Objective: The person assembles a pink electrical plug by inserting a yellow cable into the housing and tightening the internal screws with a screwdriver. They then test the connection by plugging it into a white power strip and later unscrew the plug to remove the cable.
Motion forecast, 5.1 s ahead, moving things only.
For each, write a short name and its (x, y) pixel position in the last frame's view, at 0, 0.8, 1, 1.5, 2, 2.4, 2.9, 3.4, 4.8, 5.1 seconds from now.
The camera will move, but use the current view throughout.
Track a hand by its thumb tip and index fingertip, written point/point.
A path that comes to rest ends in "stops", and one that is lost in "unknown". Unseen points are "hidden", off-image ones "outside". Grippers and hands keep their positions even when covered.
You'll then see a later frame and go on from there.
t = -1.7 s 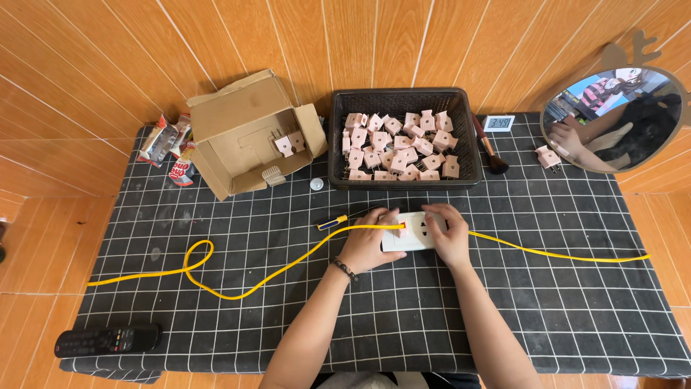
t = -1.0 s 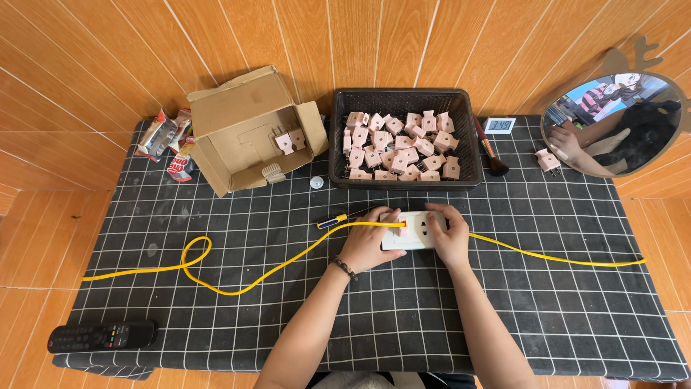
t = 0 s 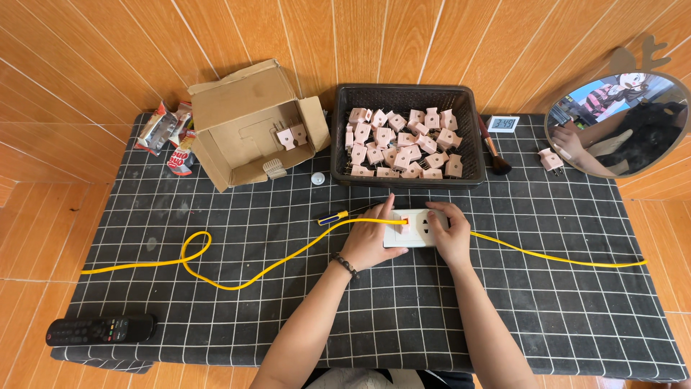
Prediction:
left hand: (403, 248)/(395, 196) (404, 248)/(396, 195) (404, 251)/(403, 204) (403, 251)/(402, 205) (404, 251)/(403, 207) (404, 250)/(402, 205) (404, 251)/(402, 205) (405, 249)/(399, 197) (404, 249)/(399, 197) (404, 250)/(406, 207)

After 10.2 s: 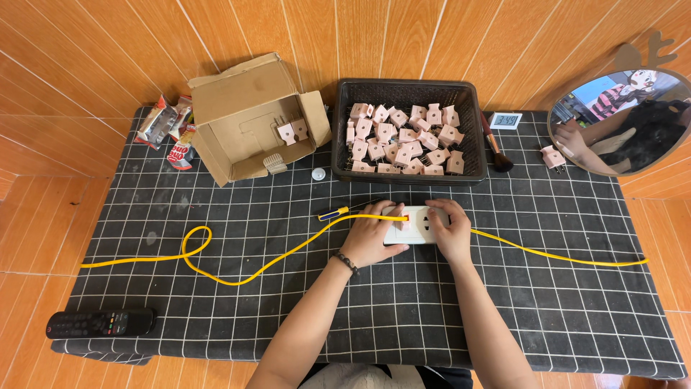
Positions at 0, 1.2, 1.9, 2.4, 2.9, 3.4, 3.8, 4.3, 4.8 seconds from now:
left hand: (405, 247)/(404, 203) (405, 250)/(401, 200) (396, 244)/(395, 194) (398, 245)/(396, 200) (399, 244)/(396, 202) (400, 244)/(396, 201) (401, 243)/(395, 193) (401, 244)/(386, 189) (401, 242)/(387, 189)
right hand: (432, 210)/(426, 203) (446, 209)/(418, 205) (437, 201)/(424, 207) (438, 201)/(423, 205) (438, 200)/(422, 205) (439, 201)/(423, 205) (433, 202)/(422, 201) (406, 248)/(422, 190) (406, 247)/(421, 192)

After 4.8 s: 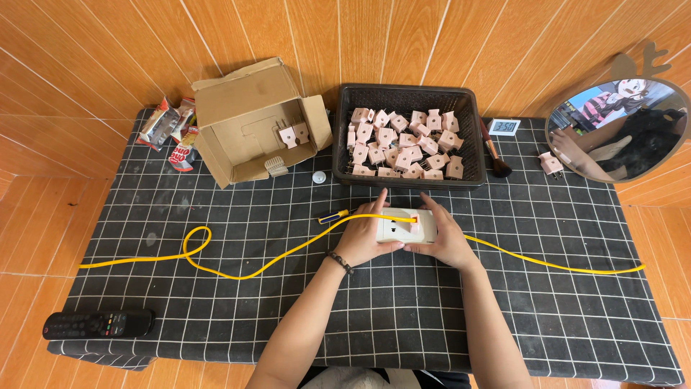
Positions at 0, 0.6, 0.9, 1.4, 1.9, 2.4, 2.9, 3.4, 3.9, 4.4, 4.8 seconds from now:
left hand: (401, 246)/(387, 193) (401, 247)/(387, 193) (402, 247)/(394, 202) (402, 246)/(396, 204) (402, 246)/(394, 201) (402, 244)/(395, 203) (402, 244)/(396, 201) (403, 245)/(396, 204) (401, 245)/(391, 194) (401, 245)/(395, 203) (401, 245)/(390, 193)

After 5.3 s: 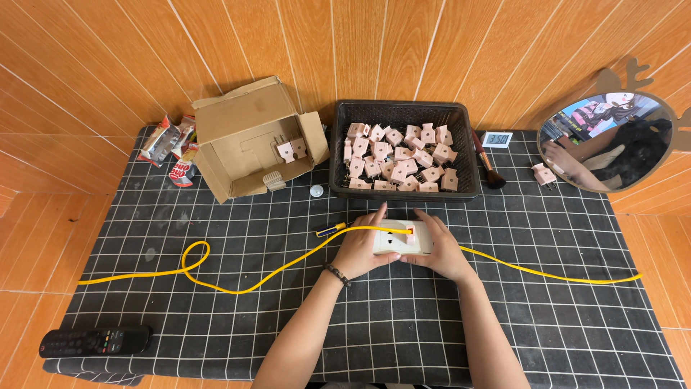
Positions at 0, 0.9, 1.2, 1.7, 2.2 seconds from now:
pink plug with yellow cable: (410, 234) (410, 234) (410, 234) (410, 234) (406, 252)
left hand: (398, 257)/(386, 206) (398, 256)/(385, 205) (400, 256)/(393, 214) (399, 256)/(387, 207) (415, 260)/(414, 238)
right hand: (401, 263)/(414, 212) (401, 263)/(416, 210) (401, 263)/(409, 219) (401, 264)/(412, 216) (402, 269)/(408, 228)

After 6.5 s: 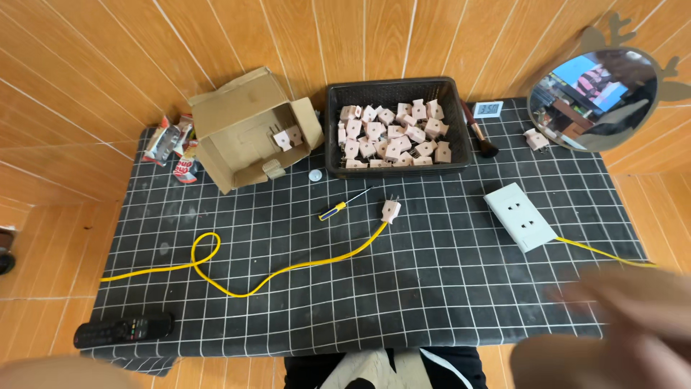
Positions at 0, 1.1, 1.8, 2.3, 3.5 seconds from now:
pink plug with yellow cable: (391, 211) (397, 206) (404, 204) (404, 206) (409, 199)
yellow and black screwdriver: (341, 205) (343, 209) (363, 224) (368, 226) (363, 212)
left hand: outside (361, 223)/(359, 216) (359, 231)/(360, 220) (368, 233)/(366, 224) (351, 205)/(360, 205)
right hand: (608, 328)/(554, 288) (403, 202)/(390, 199) (412, 202)/(391, 191) (412, 203)/(392, 192) (404, 205)/(404, 190)

